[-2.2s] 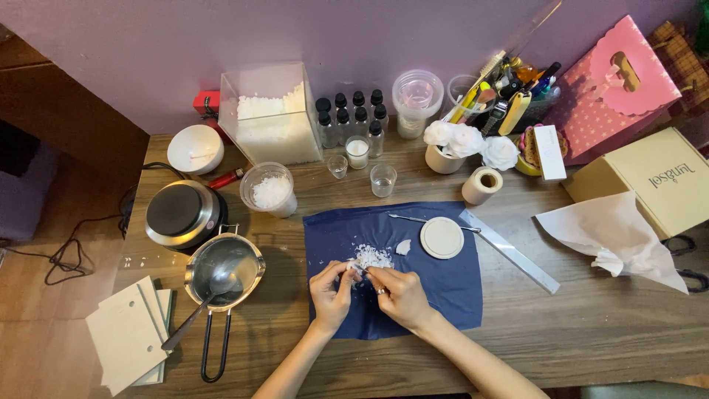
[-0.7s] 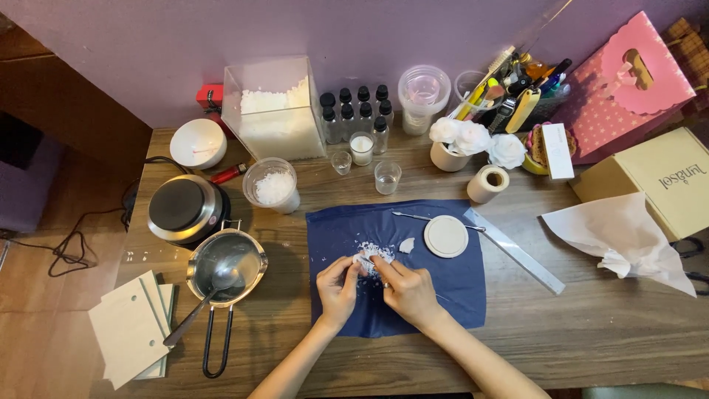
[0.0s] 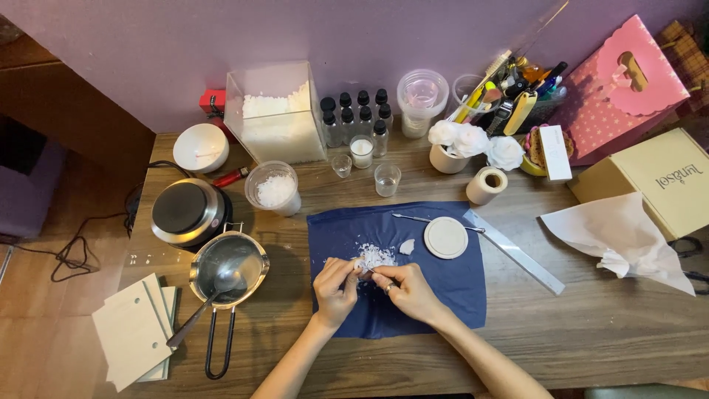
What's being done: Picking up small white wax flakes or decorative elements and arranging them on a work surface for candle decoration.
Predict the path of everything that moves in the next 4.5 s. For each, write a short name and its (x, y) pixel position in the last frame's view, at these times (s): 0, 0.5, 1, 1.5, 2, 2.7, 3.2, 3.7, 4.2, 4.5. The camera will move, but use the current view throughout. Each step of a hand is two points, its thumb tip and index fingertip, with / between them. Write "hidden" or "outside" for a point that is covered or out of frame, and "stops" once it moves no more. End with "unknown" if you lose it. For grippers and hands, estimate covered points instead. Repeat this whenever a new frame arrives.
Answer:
thin metal carving tool: (376, 274) (381, 274) (389, 267) (384, 257) (371, 259) (371, 259) (374, 261) stops
left hand: (358, 265)/(363, 263) (356, 262)/(360, 255) (354, 254)/(361, 247) (356, 254)/(360, 251) (352, 253)/(356, 255) (354, 254)/(358, 243) (365, 263)/(364, 247) (361, 261)/(364, 251) (362, 264)/(365, 257) (362, 263)/(365, 258)
right hand: (375, 276)/(370, 284) (375, 268)/(374, 284) (378, 270)/(402, 278) (377, 266)/(377, 251) (376, 261)/(372, 258) (372, 264)/(365, 251) (374, 264)/(363, 247) (376, 270)/(366, 252) (377, 274)/(365, 260) (374, 276)/(363, 261)

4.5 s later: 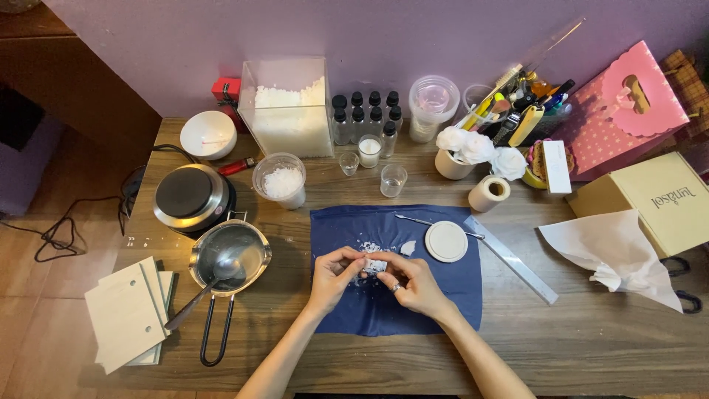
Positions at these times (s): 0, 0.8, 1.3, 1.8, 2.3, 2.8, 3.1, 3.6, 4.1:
right hand: (377, 274)/(367, 258) (379, 264)/(367, 256) (381, 263)/(366, 251) (386, 261)/(373, 253) (379, 270)/(368, 253) (382, 264)/(369, 253) (383, 264)/(371, 256) (379, 269)/(370, 254) (382, 263)/(368, 251)

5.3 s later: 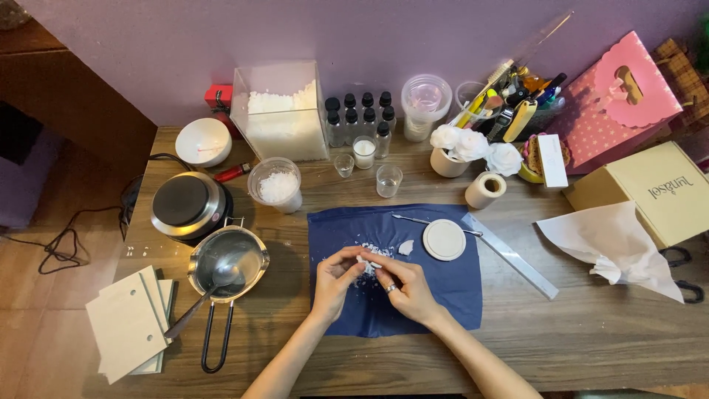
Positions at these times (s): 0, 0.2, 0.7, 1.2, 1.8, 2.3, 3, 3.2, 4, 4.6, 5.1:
small white wax piece: (361, 259) (362, 260) (362, 263) (365, 268) (361, 264) (360, 273) (362, 275) (363, 274) (356, 251) (364, 258) (361, 258)
left hand: (367, 263)/(364, 254) (367, 264)/(367, 256) (363, 262)/(367, 258) (362, 261)/(370, 261) (356, 257)/(367, 257) (355, 262)/(366, 269) (358, 267)/(369, 270) (358, 267)/(370, 268) (354, 252)/(359, 243) (371, 262)/(370, 243) (371, 266)/(368, 246)

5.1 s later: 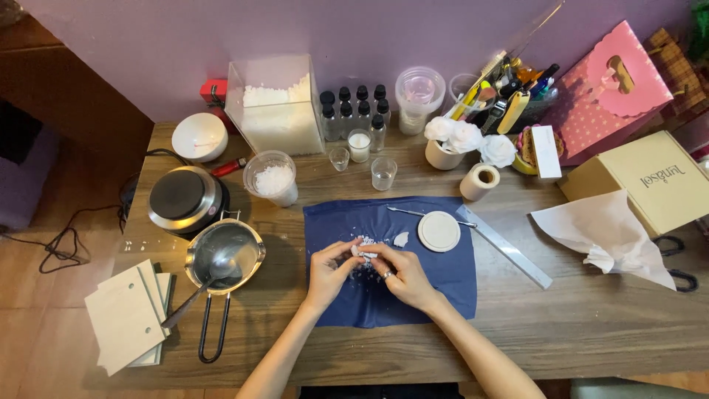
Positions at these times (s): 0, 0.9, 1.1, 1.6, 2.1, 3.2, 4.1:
thin metal carving tool: (371, 255) (370, 260) (372, 263) (363, 257) (366, 258) (368, 269) (368, 260)
left hand: (365, 257)/(362, 238) (365, 259)/(365, 248) (363, 265)/(363, 253) (352, 250)/(350, 240) (359, 256)/(356, 243) (361, 263)/(362, 253) (351, 251)/(356, 240)
right hand: (370, 256)/(356, 249) (370, 264)/(360, 258) (369, 267)/(360, 264) (373, 260)/(355, 251) (371, 261)/(356, 254) (366, 266)/(370, 286) (368, 258)/(364, 263)

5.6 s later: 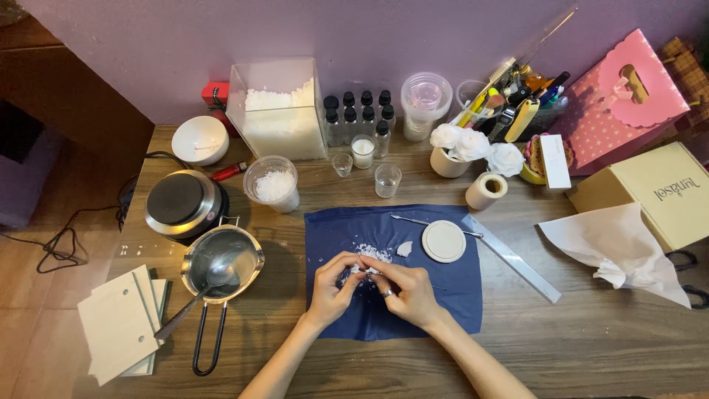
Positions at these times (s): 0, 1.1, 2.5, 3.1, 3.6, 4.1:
right hand: (372, 274)/(360, 257) (398, 274)/(367, 255) (377, 276)/(361, 256) stops

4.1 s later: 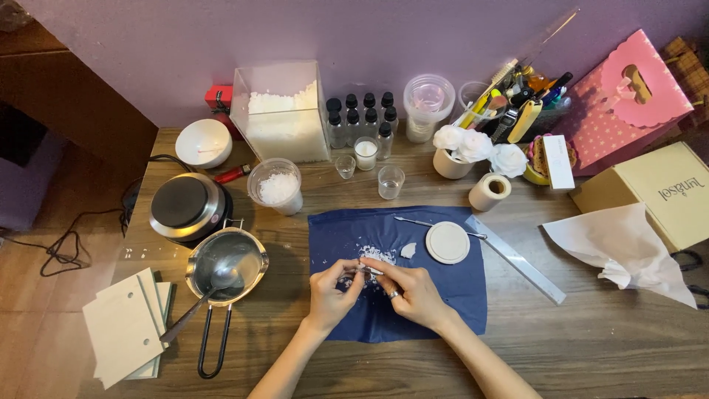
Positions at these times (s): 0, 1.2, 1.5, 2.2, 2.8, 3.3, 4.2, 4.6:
small white wax piece: (360, 268) (366, 267) (367, 265) (360, 254) (361, 260) (365, 260) (344, 246) (351, 250)
thin metal carving tool: (376, 270) (383, 270) (380, 265) (380, 258) (378, 267) (380, 263) (414, 209) (388, 245)
left hand: (361, 271)/(363, 268) (366, 274)/(368, 268) (365, 270)/(369, 265) (355, 254)/(361, 247) (354, 255)/(355, 253) (371, 268)/(366, 256) (349, 249)/(350, 246) (352, 253)/(354, 256)
right hand: (378, 275)/(361, 260) (392, 278)/(369, 266) (386, 275)/(371, 258) (388, 264)/(374, 250) (381, 274)/(367, 257) (383, 271)/(373, 258) (410, 213)/(411, 205) (383, 248)/(380, 243)

